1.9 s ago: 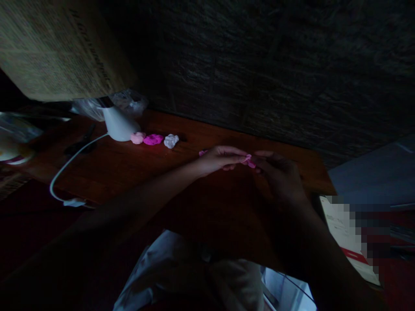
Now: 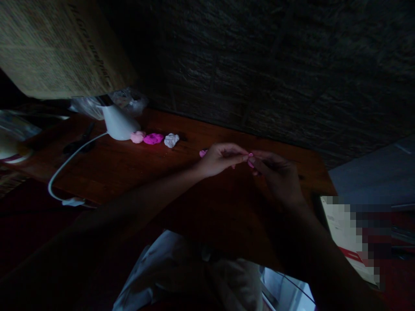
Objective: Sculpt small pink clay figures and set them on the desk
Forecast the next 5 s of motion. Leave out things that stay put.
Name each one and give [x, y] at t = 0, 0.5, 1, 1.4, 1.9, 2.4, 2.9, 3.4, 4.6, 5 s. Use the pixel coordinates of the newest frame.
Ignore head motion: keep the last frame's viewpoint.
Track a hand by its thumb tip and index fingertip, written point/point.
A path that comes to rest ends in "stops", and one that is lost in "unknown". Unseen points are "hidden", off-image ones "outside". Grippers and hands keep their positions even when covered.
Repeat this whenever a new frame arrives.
thin pink clay strip: [250, 155] [250, 155] [251, 152] [250, 154] [250, 155] [250, 157] [229, 185] [228, 182] stops
left hand: [250, 159]/[249, 157] [249, 159]/[251, 155] [251, 153]/[250, 153] [252, 156]/[251, 157] [251, 158]/[249, 159] [249, 160]/[250, 156] [228, 188]/[231, 187] [239, 166]/[240, 160] [241, 170]/[244, 166] [241, 171]/[244, 166]
right hand: [247, 158]/[249, 154] [247, 157]/[247, 155] [246, 159]/[245, 154] [248, 157]/[248, 155] [246, 159]/[245, 156] [253, 159]/[250, 155] [237, 169]/[231, 175] [242, 162]/[241, 162] [237, 166]/[240, 170] [239, 165]/[240, 168]

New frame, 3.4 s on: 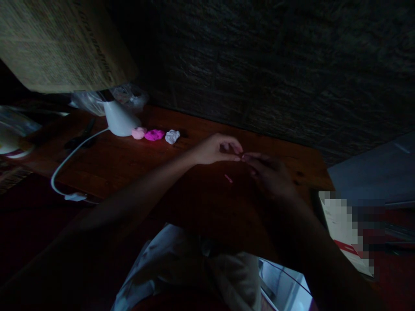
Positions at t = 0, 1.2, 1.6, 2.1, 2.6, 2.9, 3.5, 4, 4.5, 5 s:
tiny pink clay piece: [242, 156] [244, 159] [244, 159] [243, 159] [244, 154] [246, 148] [225, 119] [244, 146] [250, 152] [250, 153]
left hand: [240, 161]/[241, 156] [242, 165]/[245, 161] [242, 166]/[245, 161] [242, 163]/[245, 158] [244, 158]/[247, 154] [246, 152]/[248, 152] [229, 117]/[223, 120] [247, 144]/[241, 147] [245, 156]/[248, 154] [246, 158]/[250, 153]
right hand: [243, 157]/[242, 158] [238, 161]/[241, 165] [240, 160]/[241, 163] [241, 157]/[239, 162] [242, 156]/[242, 158] [245, 154]/[242, 155] [265, 144]/[260, 146] [261, 144]/[257, 150] [247, 156]/[245, 157] [247, 155]/[245, 159]

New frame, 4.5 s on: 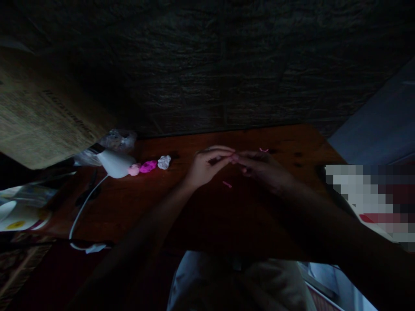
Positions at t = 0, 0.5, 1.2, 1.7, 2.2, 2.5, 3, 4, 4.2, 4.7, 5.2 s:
left hand: [232, 160]/[235, 158] [234, 162]/[236, 156] [237, 169]/[239, 161] [238, 168]/[238, 160] [236, 164]/[238, 159] [233, 160]/[236, 155] [229, 155]/[232, 150] [234, 158]/[230, 158] [235, 160]/[233, 158] stops
right hand: [230, 161]/[232, 161] [230, 161]/[232, 163] [229, 166]/[234, 168] [227, 159]/[236, 169] [230, 155]/[233, 171] [231, 152]/[228, 165] [233, 151]/[231, 159] [230, 153]/[232, 163] [230, 158]/[233, 163] [229, 164]/[234, 163] [229, 162]/[234, 164]

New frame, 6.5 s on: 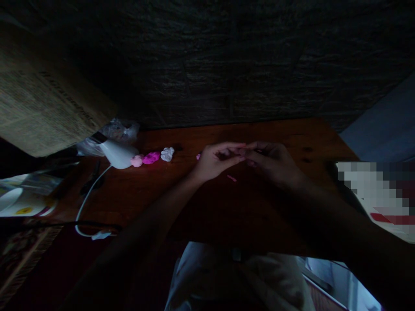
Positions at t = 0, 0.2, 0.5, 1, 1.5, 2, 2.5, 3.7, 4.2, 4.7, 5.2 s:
tiny pink clay piece: [244, 151] [245, 151] [243, 151] [242, 150] [243, 149] [241, 147] stops
left hand: [243, 159]/[247, 147] [243, 159]/[246, 146] [243, 158]/[245, 146] [242, 158]/[245, 146] [243, 157]/[244, 146] [243, 155]/[244, 147] [241, 149]/[242, 147] [242, 148]/[243, 149] [240, 143]/[239, 147] [244, 147]/[240, 147] [243, 147]/[238, 149]
right hand: [237, 152]/[239, 155] [236, 153]/[239, 156] [236, 151]/[240, 158] [235, 150]/[240, 157] [235, 150]/[237, 155] [236, 148]/[239, 155] [235, 148]/[238, 155] [236, 149]/[239, 156] [239, 145]/[237, 152] [238, 146]/[239, 153] [239, 142]/[242, 153]

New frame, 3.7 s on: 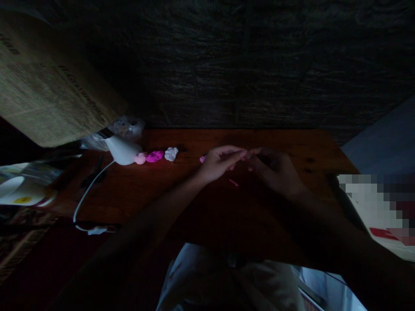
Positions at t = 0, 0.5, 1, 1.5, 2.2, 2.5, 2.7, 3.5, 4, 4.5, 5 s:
left hand: [248, 154]/[248, 154] [246, 148]/[244, 152] [249, 153]/[244, 152] [249, 153]/[243, 154] [247, 149]/[242, 156] [249, 155]/[245, 157] [249, 156]/[246, 156] [248, 154]/[247, 153] [249, 157]/[247, 157] [247, 162]/[244, 164] [248, 162]/[244, 159]
right hand: [242, 154]/[243, 161] [245, 151]/[242, 157] [244, 151]/[243, 158] [245, 147]/[246, 159] [244, 150]/[243, 157] [245, 150]/[244, 159] [246, 149]/[244, 158] [243, 153]/[242, 154] [246, 152]/[242, 152] [240, 157]/[241, 158] [243, 156]/[243, 155]

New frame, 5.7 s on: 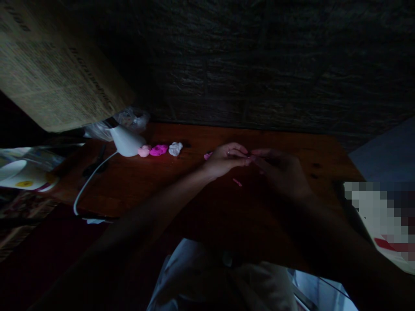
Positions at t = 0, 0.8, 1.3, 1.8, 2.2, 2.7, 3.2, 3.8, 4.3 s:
left hand: [253, 163]/[247, 154] [254, 161]/[249, 153] [253, 160]/[249, 153] [254, 159]/[249, 152] stops

